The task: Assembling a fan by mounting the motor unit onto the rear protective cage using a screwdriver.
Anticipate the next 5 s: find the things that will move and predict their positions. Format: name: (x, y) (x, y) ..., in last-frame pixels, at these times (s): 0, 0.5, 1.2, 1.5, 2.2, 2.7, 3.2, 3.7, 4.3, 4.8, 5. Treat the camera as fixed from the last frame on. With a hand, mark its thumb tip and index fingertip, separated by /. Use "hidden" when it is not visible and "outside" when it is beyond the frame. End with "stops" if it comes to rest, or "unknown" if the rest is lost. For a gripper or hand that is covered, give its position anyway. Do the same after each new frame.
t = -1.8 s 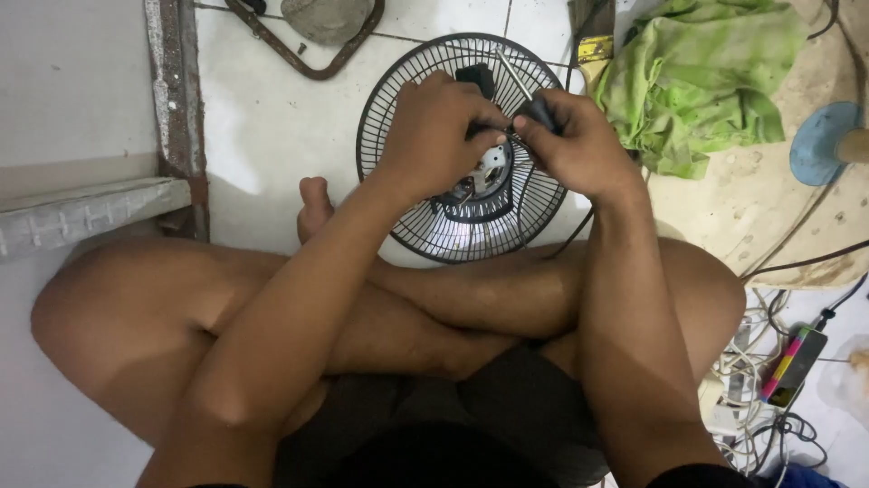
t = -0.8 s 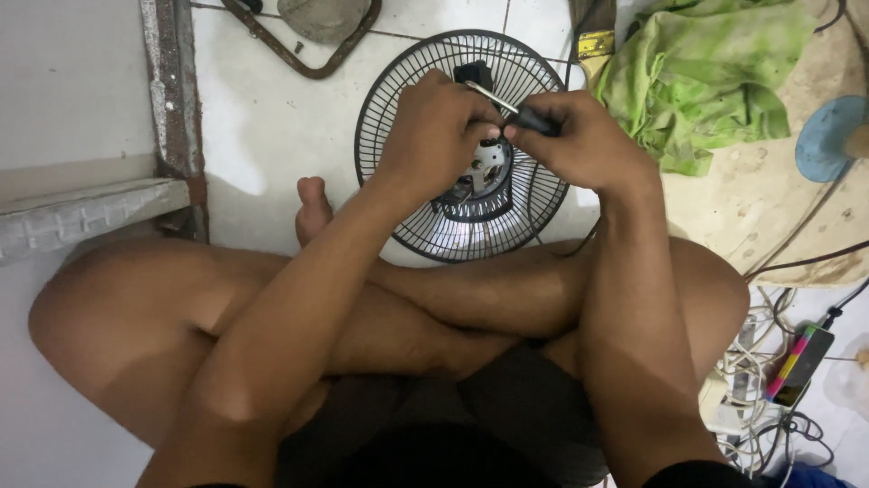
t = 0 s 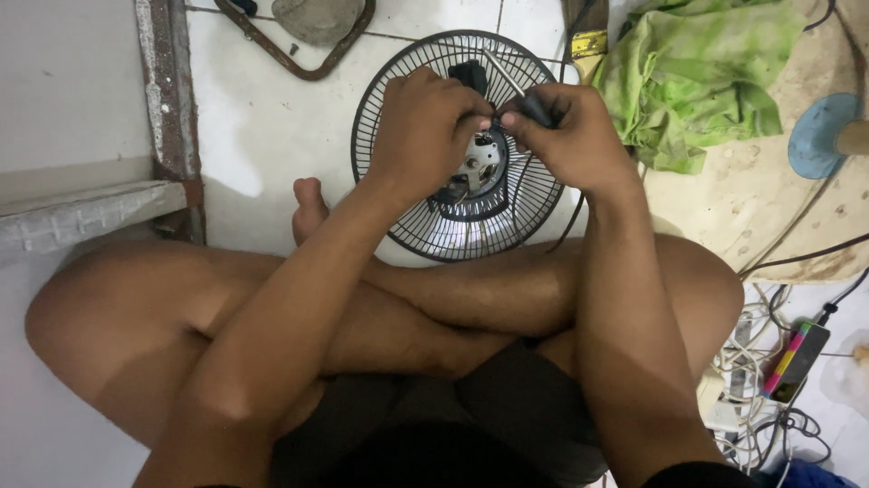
black-handled screwdriver: (524, 98) (520, 105) (519, 115) (519, 118) (517, 118) (547, 78) outside outside stops
fan motor with round black wire cage: (464, 152) (466, 152) (464, 149) (465, 149) (463, 149) (449, 142) (427, 128) (425, 130) (448, 133) stops
left hand: (482, 123)/(485, 120) (481, 119)/(482, 118) (484, 138)/(485, 132) (487, 143)/(484, 135) (480, 146)/(490, 127) (480, 135)/(486, 126) (449, 111)/(457, 119) (470, 74)/(471, 82) (473, 92)/(478, 98) (483, 93)/(480, 95) (484, 93)/(479, 93)
right hand: (508, 123)/(508, 123) (506, 131)/(508, 129) (516, 141)/(517, 143) (515, 143)/(525, 151) (507, 144)/(521, 153) (526, 89)/(538, 103) (529, 22)/(543, 9) outside outside outside outside

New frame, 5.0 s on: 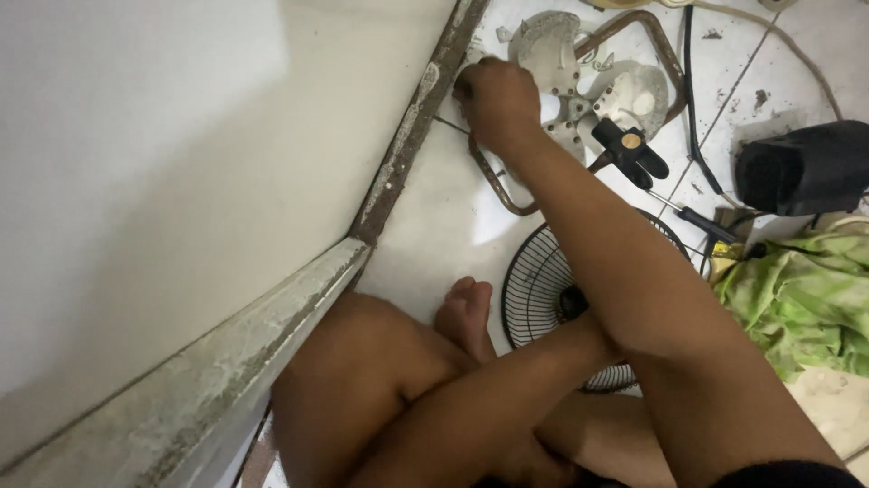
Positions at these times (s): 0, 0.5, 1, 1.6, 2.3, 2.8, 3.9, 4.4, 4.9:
black-handled screwdriver: (691, 216) (691, 216) (691, 216) (691, 216) (691, 216) (691, 216) (691, 216) (691, 216) (764, 330)
fan motor with round black wire cage: (591, 301) (604, 309) (612, 322) stops
left hand: (640, 287)/(630, 281) (631, 315)/(633, 309) (642, 327)/(644, 318) (636, 332)/(638, 325) (635, 331)/(636, 324) (632, 335)/(637, 323) (634, 341)/(649, 328) (633, 342)/(647, 326) (642, 337)/(644, 319)
right hand: (468, 92)/(463, 89) (732, 286)/(735, 281) (652, 331)/(660, 330) (666, 344)/(669, 338) (653, 335)/(652, 334) (637, 332)/(642, 333) (730, 303)/(722, 300) (694, 267)/(734, 249) (732, 330)/(731, 306)

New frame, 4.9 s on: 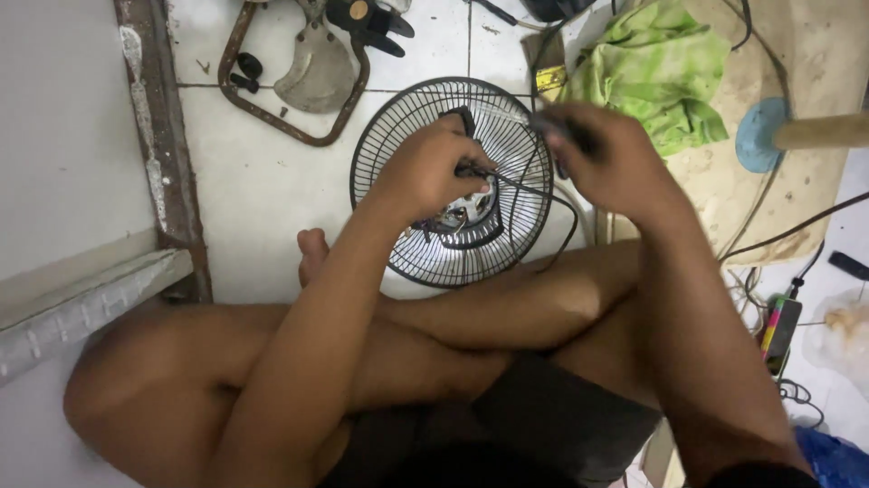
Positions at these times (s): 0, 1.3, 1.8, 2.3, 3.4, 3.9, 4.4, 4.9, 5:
black-handled screwdriver: (557, 127) (539, 186) (549, 181) (558, 176) (565, 175) (526, 162) (519, 160) stops
fan motor with round black wire cage: (455, 187) (455, 193) (457, 194) (459, 191) (463, 186) (462, 186) (458, 185) (474, 191) (476, 191)
left hand: (485, 191)/(484, 173) (488, 186)/(482, 168) (490, 188)/(487, 170) (483, 184)/(488, 173) (490, 174)/(489, 161) (483, 175)/(482, 162) (413, 229)/(389, 169) (483, 220)/(460, 161) (494, 225)/(480, 168)
right hand: (548, 142)/(540, 118) (552, 190)/(542, 179) (545, 174)/(540, 184) (565, 177)/(582, 161) (584, 149)/(565, 184) (493, 173)/(502, 164) (488, 170)/(497, 167) (492, 167)/(498, 162) (495, 164)/(497, 163)

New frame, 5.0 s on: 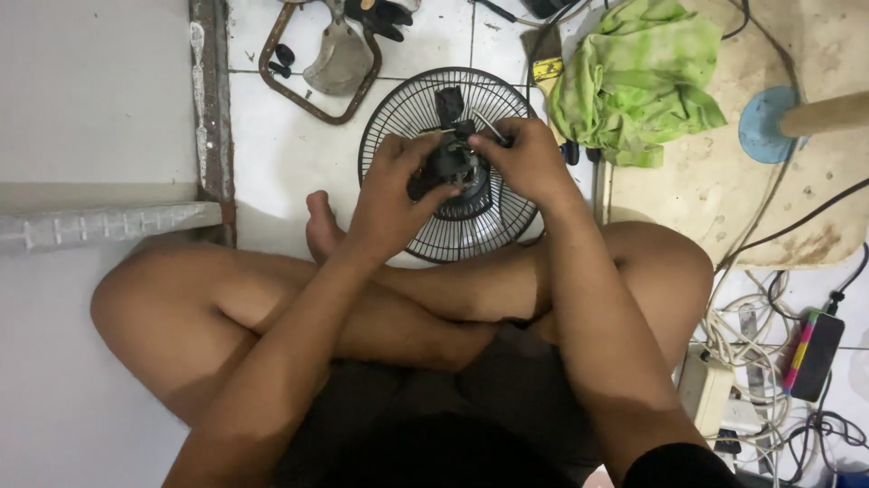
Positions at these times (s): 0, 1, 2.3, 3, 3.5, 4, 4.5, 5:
black-handled screwdriver: (501, 138) (498, 138) (483, 144) (493, 132) (484, 136) (481, 138) (480, 157) (480, 158)
fan motor with round black wire cage: (451, 164) (452, 165) (449, 166) (449, 168) (449, 161) (446, 159) (436, 157) (435, 154)
left hand: (454, 188)/(440, 133) (449, 177)/(450, 135) (436, 188)/(435, 148) (453, 177)/(437, 158) (451, 174)/(436, 156) (450, 180)/(438, 160) (445, 186)/(438, 166) (448, 178)/(439, 157)
right hand: (477, 145)/(484, 147) (475, 147)/(475, 136) (465, 145)/(458, 136) (474, 137)/(469, 140) (467, 141)/(464, 145) (466, 146)/(465, 149) (463, 159)/(460, 165) (462, 162)/(461, 169)

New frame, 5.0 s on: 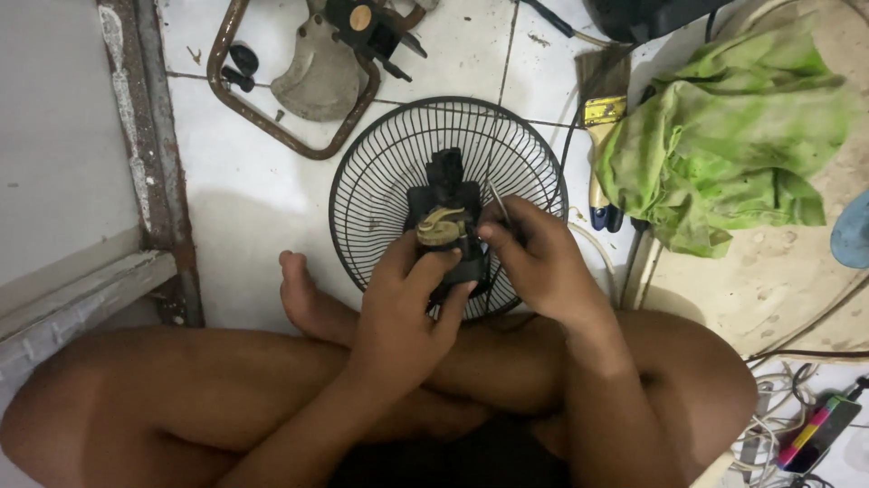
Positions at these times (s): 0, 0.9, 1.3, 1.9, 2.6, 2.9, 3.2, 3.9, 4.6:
black-handled screwdriver: (509, 222) (513, 228) (516, 228) (514, 216) (534, 283) (519, 272) (510, 271) (494, 261) (478, 251)
fan motor with round black wire cage: (448, 222) (444, 225) (445, 226) (442, 224) (420, 229) (417, 235) (411, 237) (415, 237) (407, 225)
left hand: (471, 282)/(461, 253) (467, 278)/(455, 258) (465, 287)/(470, 216) (461, 287)/(469, 216) (451, 288)/(456, 217) (447, 287)/(452, 224) (447, 288)/(450, 226) (450, 290)/(453, 226) (443, 280)/(447, 223)
right hand: (483, 226)/(479, 232) (474, 234)/(488, 236) (482, 242)/(486, 238) (500, 218)/(484, 217) (547, 305)/(537, 270) (531, 293)/(519, 258) (533, 292)/(509, 255) (512, 283)/(528, 287) (504, 279)/(528, 273)

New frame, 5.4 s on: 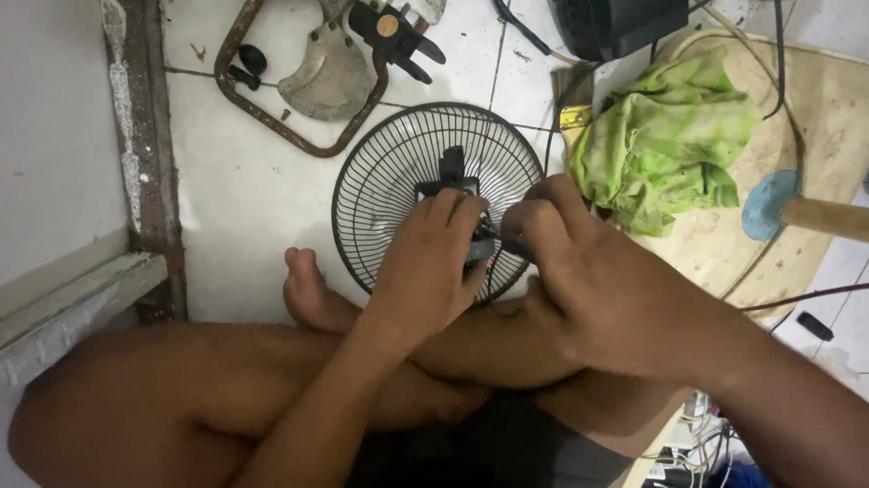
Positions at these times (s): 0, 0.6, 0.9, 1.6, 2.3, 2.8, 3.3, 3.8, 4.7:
black-handled screwdriver: (515, 245) (494, 257) (502, 238) (514, 229) (531, 203) (545, 203) (513, 217) (512, 216) (518, 232)
fan motor with round black wire cage: (444, 214) (436, 219) (432, 218) (435, 227) (440, 226) (436, 226) (426, 234) (430, 228) (433, 225)
left hand: (477, 265)/(484, 204) (490, 251)/(496, 222) (483, 234)/(492, 216) (507, 236)/(499, 213) (508, 230)/(497, 201) (497, 230)/(491, 198) (494, 239)/(484, 202) (501, 231)/(490, 163) (467, 219)/(447, 179)
right hand: (547, 284)/(517, 228) (502, 265)/(514, 232) (526, 260)/(553, 236) (529, 228)/(581, 223) (538, 202)/(567, 178) (577, 176)/(597, 222) (553, 225)/(551, 216) (529, 221)/(544, 221) (531, 248)/(527, 230)

